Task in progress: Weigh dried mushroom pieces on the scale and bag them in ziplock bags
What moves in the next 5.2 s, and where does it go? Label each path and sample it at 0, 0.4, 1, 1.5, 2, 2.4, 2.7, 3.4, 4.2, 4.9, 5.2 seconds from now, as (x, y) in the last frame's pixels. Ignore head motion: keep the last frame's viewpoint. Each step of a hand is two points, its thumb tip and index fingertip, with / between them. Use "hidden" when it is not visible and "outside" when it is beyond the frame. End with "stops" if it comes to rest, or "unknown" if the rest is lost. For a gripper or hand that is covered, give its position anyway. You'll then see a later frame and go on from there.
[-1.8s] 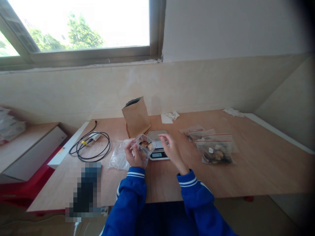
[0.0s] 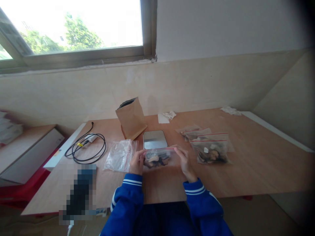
left hand: (144, 154)/(145, 151) (155, 158)/(152, 148) (155, 160)/(153, 150) (147, 152)/(148, 149) (144, 152)/(144, 152) (144, 152)/(144, 152) (144, 152)/(144, 153) (147, 152)/(147, 153) (149, 155)/(148, 154) stops
right hand: (175, 148)/(168, 149) (179, 144)/(168, 144) (180, 146)/(172, 147) (177, 149)/(173, 150) (177, 150)/(173, 149) (178, 150)/(175, 148) (177, 150)/(176, 150) (175, 151)/(174, 148) (174, 152)/(173, 150) (172, 153)/(171, 153) (172, 154)/(171, 153)

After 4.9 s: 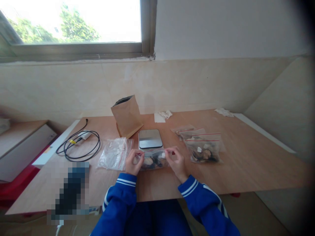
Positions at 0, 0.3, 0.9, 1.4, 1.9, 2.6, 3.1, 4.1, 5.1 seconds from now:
clear ziplock bag of dried mushrooms: (154, 159) (153, 161) (153, 165) (153, 164) (153, 163) (151, 165) (148, 168) (146, 167) (150, 167)
left hand: (144, 155)/(143, 155) (144, 154)/(143, 154) (147, 156)/(147, 156) (147, 155)/(146, 156) (149, 156)/(149, 157) (148, 157)/(148, 157) (148, 159)/(149, 159) (146, 159)/(147, 158) (146, 158)/(146, 158)
right hand: (167, 152)/(165, 152) (166, 153)/(165, 152) (164, 154)/(162, 153) (164, 154)/(162, 154) (162, 156)/(160, 154) (163, 155)/(162, 150) (151, 155)/(152, 158) (151, 156)/(152, 161) (155, 157)/(155, 159)

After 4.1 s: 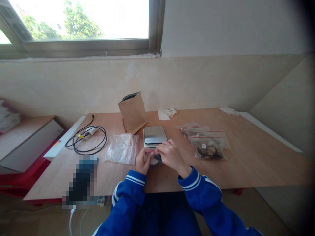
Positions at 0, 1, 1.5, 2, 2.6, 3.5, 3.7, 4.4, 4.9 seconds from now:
clear ziplock bag of dried mushrooms: (156, 158) (159, 158) (161, 158) (166, 158) (186, 150) (180, 124) stops
left hand: (152, 153)/(153, 153) (152, 152)/(152, 153) (152, 152)/(153, 152) (147, 149)/(152, 152) (149, 149)/(157, 153) (189, 166)/(185, 156) (181, 155)/(170, 149) (178, 160)/(160, 147) (135, 126)/(117, 121)
right hand: (157, 150)/(157, 155) (161, 151)/(160, 154) (167, 150)/(165, 153) (176, 150)/(172, 151) (194, 135)/(191, 138) (181, 117)/(180, 113) (171, 131)/(169, 126) unknown

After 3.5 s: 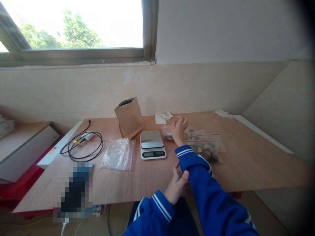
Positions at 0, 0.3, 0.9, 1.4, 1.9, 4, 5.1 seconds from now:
brown paper pouch with red label: (129, 118) (129, 118) (129, 118) (129, 118) (133, 124) (137, 131) (135, 123)
left hand: (184, 171)/(181, 161) (176, 160)/(167, 154) (173, 165)/(156, 152) (131, 132)/(113, 127) (129, 134)/(125, 129) (130, 136)/(129, 131) (129, 135)/(126, 132)
right hand: (176, 121)/(176, 118) (167, 135)/(165, 131) unknown

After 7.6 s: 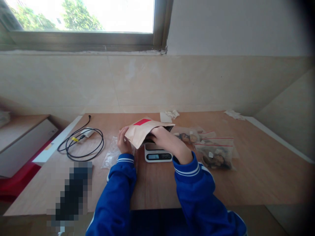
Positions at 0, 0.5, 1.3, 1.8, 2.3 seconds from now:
brown paper pouch with red label: (144, 130) (141, 124) (139, 122) stops
handful of dried mushroom pieces: hidden (168, 123) (154, 142) stops
right hand: (147, 134)/(139, 130) (170, 122)/(161, 119) (162, 142)/(155, 139) (169, 143)/(161, 136) (163, 145)/(161, 136)

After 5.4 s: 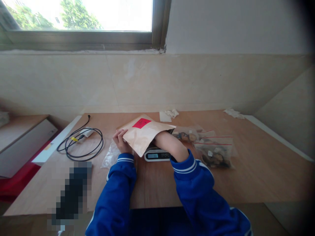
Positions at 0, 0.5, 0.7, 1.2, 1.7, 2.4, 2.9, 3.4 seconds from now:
brown paper pouch with red label: (144, 132) (139, 129) (138, 128) (136, 126) (142, 130) (143, 133) (150, 139) (146, 135)
dark dried mushroom slice: hidden hidden (171, 133) (161, 142) (159, 145) hidden hidden hidden
right hand: (148, 137)/(138, 130) (158, 134)/(152, 137) (170, 136)/(167, 133) (165, 144)/(162, 139) (165, 134)/(157, 131) (154, 147)/(144, 147) (148, 145)/(145, 136) unknown

